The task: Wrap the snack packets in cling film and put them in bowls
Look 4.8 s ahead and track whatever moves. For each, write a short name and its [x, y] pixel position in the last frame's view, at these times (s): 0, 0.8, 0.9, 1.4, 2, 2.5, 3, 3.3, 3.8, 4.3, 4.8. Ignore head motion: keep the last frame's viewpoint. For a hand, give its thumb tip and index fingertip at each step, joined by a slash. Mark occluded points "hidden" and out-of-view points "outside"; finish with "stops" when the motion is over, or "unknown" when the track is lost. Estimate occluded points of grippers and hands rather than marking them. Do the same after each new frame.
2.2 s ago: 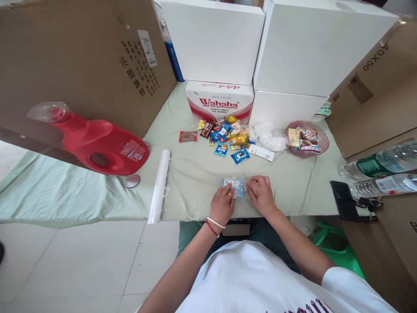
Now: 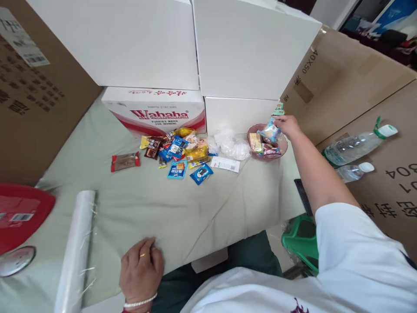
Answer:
light blue snack packet in cling film: [270, 131] [265, 127] [261, 131] [268, 130] stops
piece of cling film: hidden [223, 139] [223, 139] [229, 140] [216, 173] [204, 233] [202, 225] [204, 222] [205, 217] [210, 214] [189, 217]
left hand: [154, 247]/[155, 237] [153, 251]/[154, 237] [154, 250]/[154, 239] [154, 249]/[155, 241] [153, 250]/[158, 245] [193, 241]/[189, 229] [168, 224]/[172, 224] [175, 221]/[180, 217] [167, 224]/[174, 222] [177, 217]/[184, 222] [151, 213]/[148, 217]
right hand: [275, 116]/[274, 119] [271, 117]/[270, 121] [270, 121]/[269, 123] [239, 132]/[236, 132] [214, 175]/[221, 176] [201, 244]/[205, 241] [214, 236]/[217, 231] [213, 229]/[211, 225] [213, 216]/[210, 216] [230, 205]/[230, 207] [222, 192]/[225, 195]

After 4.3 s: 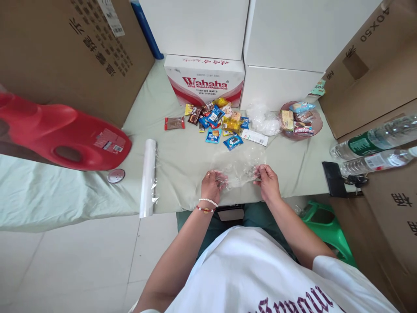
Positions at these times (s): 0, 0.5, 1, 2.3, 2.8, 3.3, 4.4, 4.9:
red and white snack packet: hidden hidden hidden [211, 118] [211, 118] [223, 113] [227, 174] [230, 176]
piece of cling film: [240, 170] [223, 170] [232, 169] [225, 171] [225, 171] [225, 171] [225, 171] [228, 171]
left hand: [214, 167]/[217, 174] [194, 162]/[192, 165] [218, 165]/[218, 165] [214, 191]/[207, 165] [215, 192]/[208, 165] [214, 193]/[208, 165] [198, 197]/[209, 177] [205, 181]/[208, 184]
right hand: [259, 165]/[256, 169] [251, 156]/[252, 161] [247, 154]/[248, 157] [216, 114]/[210, 109] [223, 114]/[229, 109] [227, 118]/[223, 113] [236, 180]/[228, 167] [255, 175]/[251, 177]

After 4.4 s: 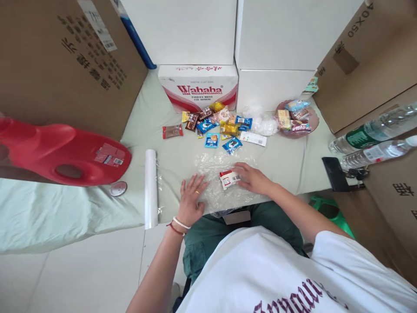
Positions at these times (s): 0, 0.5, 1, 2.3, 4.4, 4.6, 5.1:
red and white snack packet: [229, 178] [233, 180] [233, 180] [230, 179] [300, 115] [288, 106] [286, 109]
piece of cling film: [225, 181] [231, 176] [224, 172] [229, 181] [300, 115] [288, 106] [286, 109]
left hand: [202, 204]/[211, 183] [208, 187]/[211, 189] [217, 196]/[223, 187] [208, 179]/[208, 179] [206, 196]/[206, 192] stops
right hand: [239, 184]/[230, 172] [257, 177]/[253, 179] [226, 160]/[220, 148] [237, 187]/[225, 185] [312, 107]/[304, 109] [297, 100]/[294, 105] [281, 102]/[278, 100]

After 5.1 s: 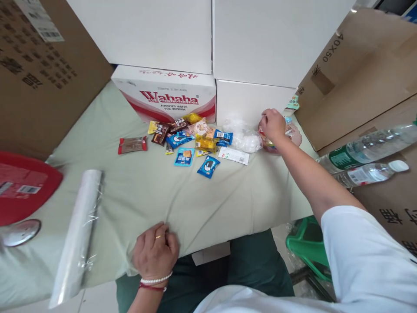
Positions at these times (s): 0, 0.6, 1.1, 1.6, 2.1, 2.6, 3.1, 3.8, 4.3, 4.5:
piece of cling film: hidden [241, 151] [216, 230] [207, 225] [212, 214] [201, 201] [203, 230] [206, 216] [190, 218] [186, 221]
left hand: [167, 230]/[170, 225] [170, 230]/[170, 228] [205, 229]/[204, 228] [170, 210]/[178, 205] [175, 200]/[182, 202] [168, 202]/[155, 203] [188, 206]/[184, 209] [213, 222]/[206, 212] [160, 224]/[164, 225] [139, 256]/[130, 252]
right hand: [265, 116]/[261, 114] [247, 155]/[251, 154] [227, 220]/[229, 218] [236, 240]/[233, 231] [236, 205]/[235, 195] [224, 226]/[216, 212] [214, 221]/[210, 213] [214, 202]/[219, 204] [219, 196]/[221, 198] [211, 199]/[214, 202]

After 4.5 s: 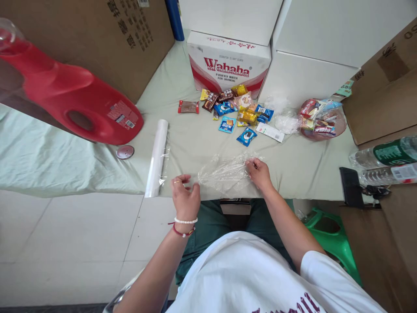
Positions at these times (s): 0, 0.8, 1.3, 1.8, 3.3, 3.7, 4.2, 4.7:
yellow snack packet: [248, 116] [248, 116] [248, 116] [245, 115] [234, 159] [234, 159] [228, 156] [230, 157]
piece of cling film: [225, 172] [236, 169] [240, 168] [240, 168] [235, 157] [234, 157] [227, 156] [234, 161]
left hand: [195, 182]/[190, 178] [207, 160]/[200, 155] [225, 173]/[221, 156] [223, 173]/[218, 157] [211, 150]/[208, 150] [207, 156]/[210, 149] [230, 169]/[237, 162] [210, 152]/[207, 156]
right hand: [246, 161]/[246, 165] [258, 154]/[257, 156] [260, 170]/[256, 162] [246, 121]/[248, 109] [262, 157]/[259, 159] [236, 143]/[232, 133] [234, 156]/[231, 158] [234, 167]/[224, 166]

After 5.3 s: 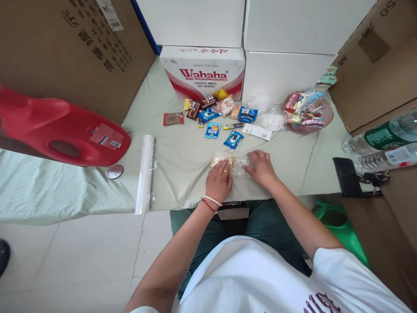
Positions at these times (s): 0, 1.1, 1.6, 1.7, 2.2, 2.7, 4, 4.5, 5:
yellow snack packet: [222, 162] [241, 148] [298, 116] stops
piece of cling film: [233, 164] [241, 148] [298, 116] stops
piece of cling film: [273, 121] [273, 121] [273, 121] [273, 121] [272, 119] [269, 133] [247, 189] [233, 179] [233, 177]
left hand: [228, 176]/[232, 164] [201, 183]/[203, 179] [202, 182]/[203, 179] [201, 183]/[203, 178] [200, 182]/[202, 178] [201, 181]/[202, 179] [240, 189]/[238, 190] [202, 166]/[198, 169] [201, 154]/[196, 156]
right hand: [245, 165]/[246, 158] [248, 149]/[241, 142] [300, 109]/[294, 109] [294, 112]/[290, 111] [278, 112]/[276, 109] [267, 139]/[269, 141] [254, 192]/[256, 193] [262, 189]/[262, 190] [268, 182]/[267, 180]

